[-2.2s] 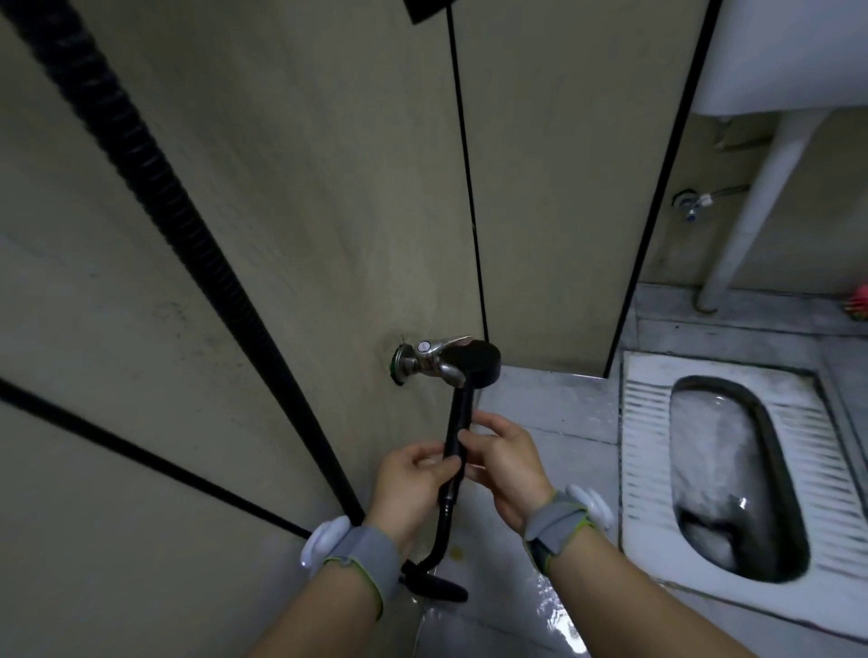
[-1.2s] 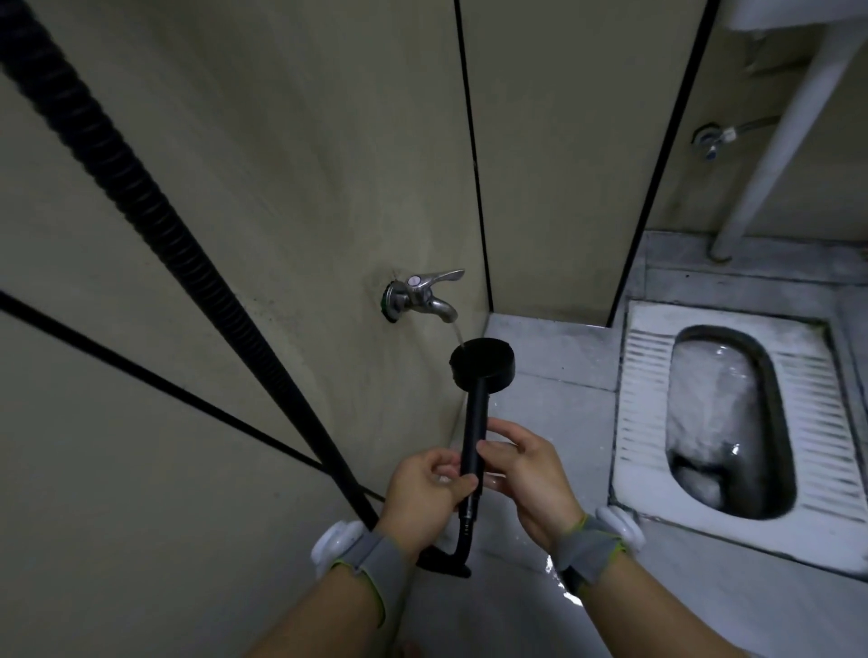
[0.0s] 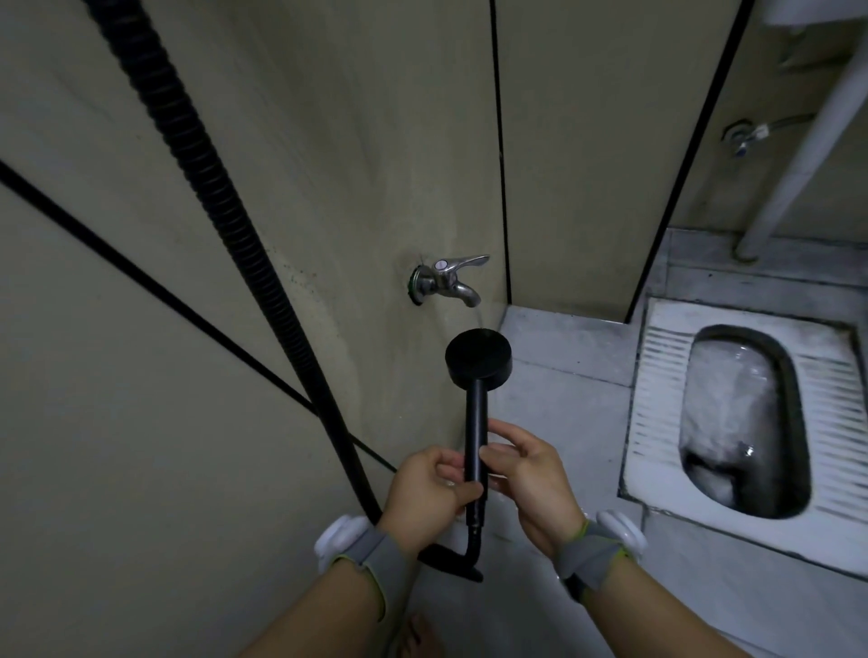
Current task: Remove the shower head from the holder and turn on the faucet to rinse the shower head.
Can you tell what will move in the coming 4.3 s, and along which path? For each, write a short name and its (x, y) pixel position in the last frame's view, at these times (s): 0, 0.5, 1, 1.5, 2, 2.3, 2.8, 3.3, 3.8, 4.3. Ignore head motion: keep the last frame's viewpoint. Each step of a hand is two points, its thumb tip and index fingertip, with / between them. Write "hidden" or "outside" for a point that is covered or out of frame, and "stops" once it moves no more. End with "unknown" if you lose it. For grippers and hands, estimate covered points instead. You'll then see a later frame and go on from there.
black handheld shower head: (477, 400) (497, 388) (490, 369) (480, 366) (467, 378) (465, 384) (472, 381) (478, 365) (475, 379) (486, 369)
left hand: (477, 489)/(467, 471) (495, 468)/(486, 450) (485, 437)/(478, 424) (474, 420)/(472, 412) (463, 432)/(462, 426) (460, 448)/(457, 438) (468, 453)/(468, 443) (473, 426)/(470, 419) (483, 419)/(484, 420) (492, 387)/(501, 390)
right hand: (483, 452)/(480, 422) (500, 433)/(497, 409) (492, 407)/(488, 386) (481, 395)/(480, 377) (468, 405)/(469, 390) (467, 417)/(467, 398) (476, 420)/(475, 400) (480, 399)/(479, 382) (483, 395)/(478, 384) (491, 380)/(486, 370)

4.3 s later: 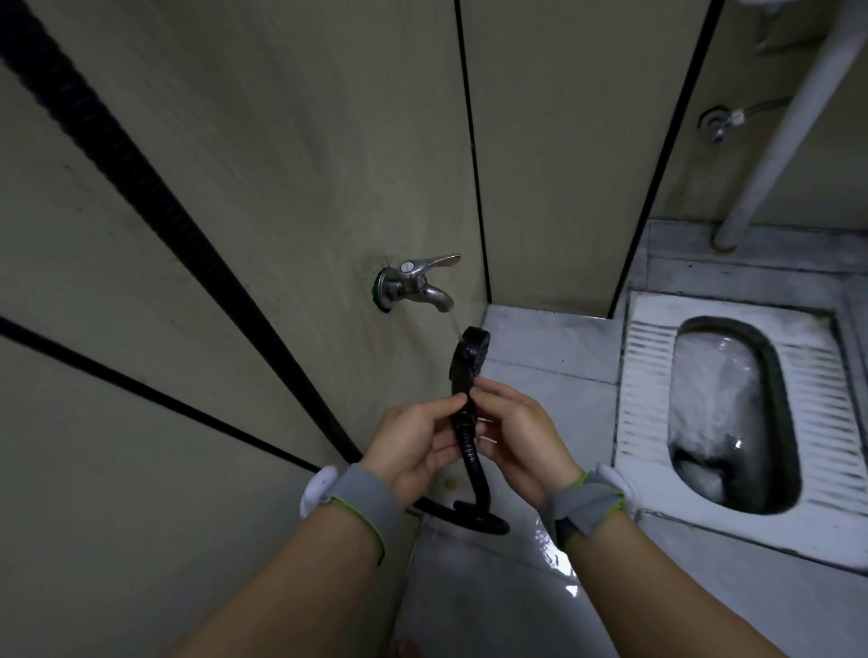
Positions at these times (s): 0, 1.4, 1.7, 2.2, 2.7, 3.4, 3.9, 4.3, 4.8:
black handheld shower head: (462, 380) (457, 387) (455, 399) (449, 404) (446, 403) (446, 394) (452, 390) (461, 389) (462, 391)
left hand: (469, 400)/(480, 403) (463, 436)/(477, 437) (457, 457)/(474, 460) (448, 485)/(468, 478) (440, 498)/(460, 487) (447, 468)/(465, 464) (456, 444)/(469, 443) (464, 424)/(478, 426) (464, 406)/(477, 412)
right hand: (468, 393)/(463, 380) (460, 410)/(465, 399) (457, 429)/(464, 415) (450, 453)/(460, 434) (446, 461)/(457, 438) (446, 434)/(453, 416) (457, 413)/(461, 402) (467, 397)/(467, 395) (476, 385)/(458, 398)

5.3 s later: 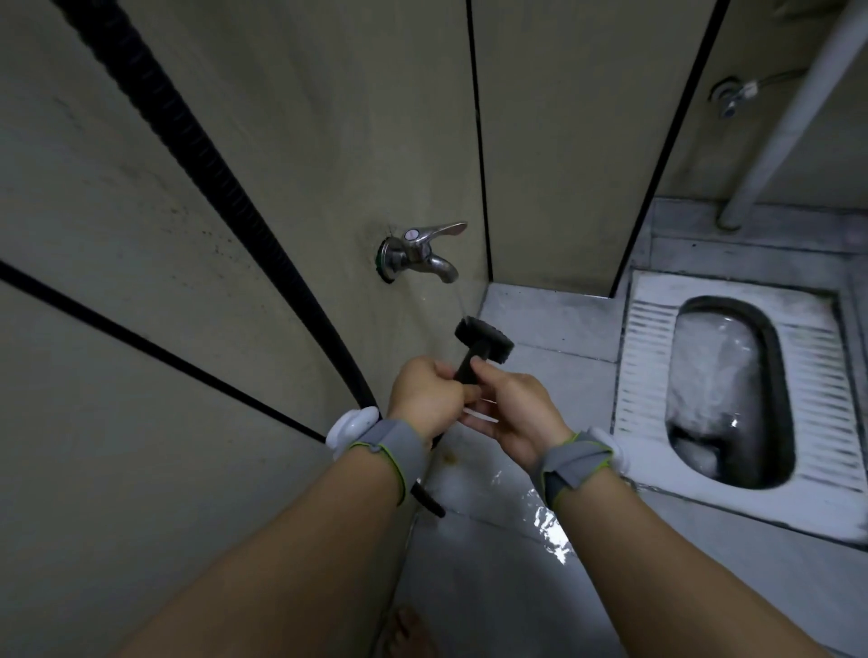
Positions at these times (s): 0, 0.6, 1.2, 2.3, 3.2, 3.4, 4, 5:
left hand: (481, 391)/(465, 380) (465, 368)/(463, 377) (458, 373)/(454, 385) (460, 441)/(451, 433) (466, 459)/(455, 448) (459, 432)/(455, 437) (484, 370)/(475, 373) (477, 374)/(459, 370)
right hand: (469, 361)/(455, 374) (466, 367)/(461, 365) (462, 373)/(456, 373) (469, 428)/(459, 390) (475, 443)/(465, 399) (477, 435)/(465, 393) (480, 408)/(469, 376) (470, 400)/(454, 377)

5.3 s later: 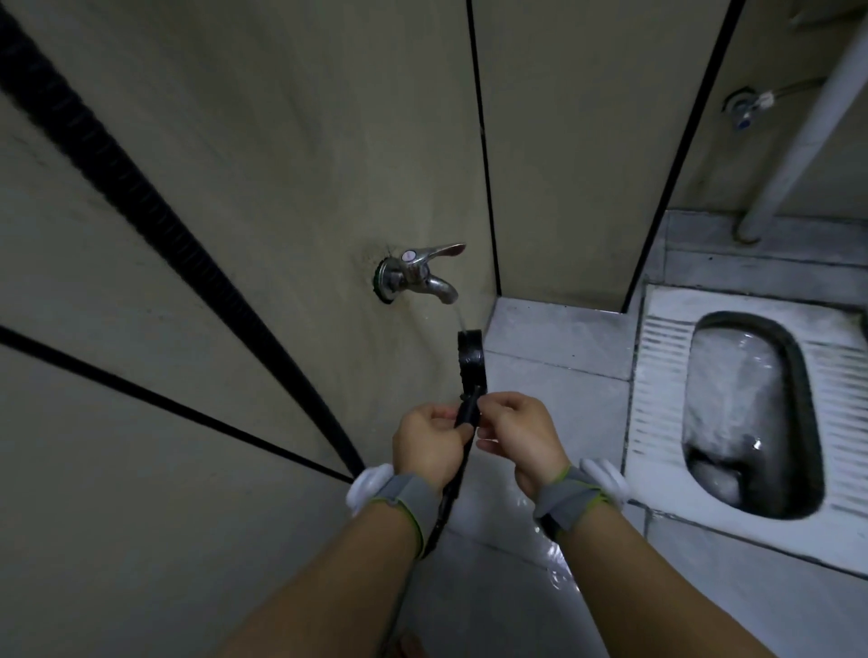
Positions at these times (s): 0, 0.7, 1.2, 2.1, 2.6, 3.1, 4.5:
black handheld shower head: (473, 387) (469, 382) (475, 381) (463, 408) (464, 408) (472, 413) (482, 380)
left hand: (473, 428)/(466, 419) (467, 437)/(455, 418) (471, 428)/(461, 411) (471, 457)/(452, 461) (483, 454)/(454, 456) (476, 476)/(457, 467) (478, 410)/(471, 413)
right hand: (480, 400)/(474, 403) (466, 410)/(472, 393) (477, 398)/(477, 387) (469, 408)/(457, 412) (466, 429)/(451, 417) (471, 439)/(459, 425) (484, 406)/(482, 386)

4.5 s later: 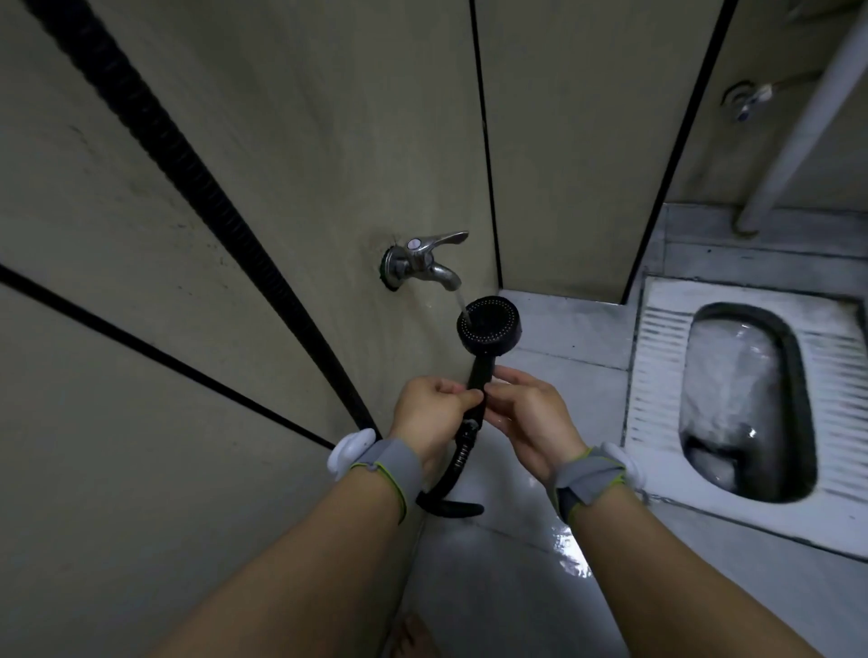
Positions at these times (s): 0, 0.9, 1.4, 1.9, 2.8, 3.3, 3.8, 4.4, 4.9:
black handheld shower head: (483, 364) (454, 361) (443, 378) (459, 394) (466, 377) (452, 375) (463, 372) (467, 361) (468, 365)
left hand: (479, 392)/(473, 395) (448, 388)/(443, 392) (430, 409)/(428, 411) (445, 429)/(439, 434) (457, 407)/(449, 412) (446, 400)/(440, 407) (464, 394)/(454, 404) (458, 385)/(460, 397) (444, 399)/(457, 410)
right hand: (485, 389)/(483, 371) (457, 387)/(461, 374) (440, 406)/(444, 390) (456, 431)/(461, 412) (465, 409)/(469, 392) (453, 404)/(457, 388) (465, 400)/(468, 385) (471, 386)/(471, 370) (464, 396)/(474, 370)

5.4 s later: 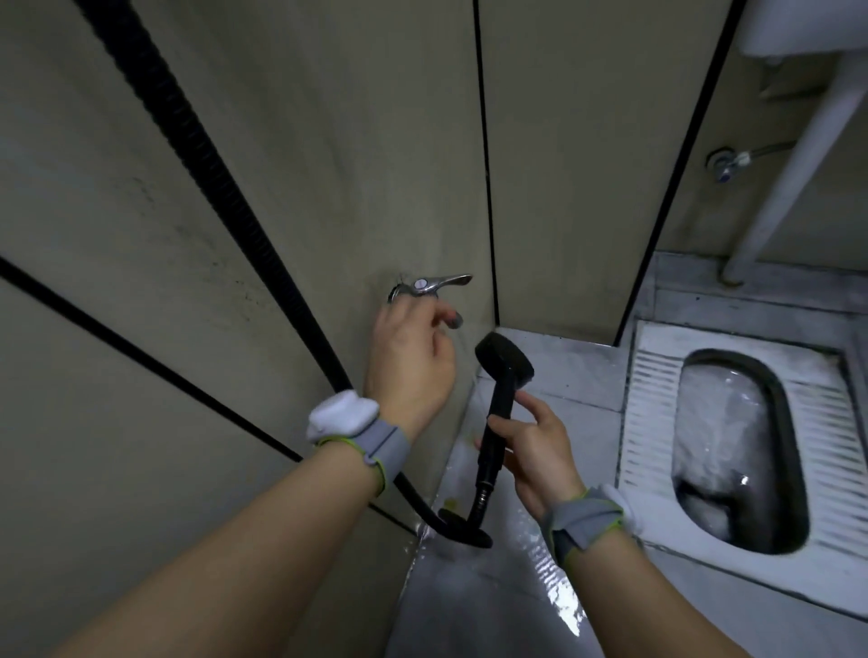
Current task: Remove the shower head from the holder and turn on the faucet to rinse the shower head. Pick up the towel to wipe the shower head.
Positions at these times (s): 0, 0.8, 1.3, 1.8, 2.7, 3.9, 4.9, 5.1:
black handheld shower head: (503, 395) (535, 389) (754, 426) hidden hidden hidden hidden hidden
left hand: (433, 334)/(450, 319) (473, 386)/(476, 342) (745, 566)/(750, 553) unknown
right hand: (490, 418)/(508, 392) (521, 419)/(529, 394) (733, 472)/(723, 408) unknown

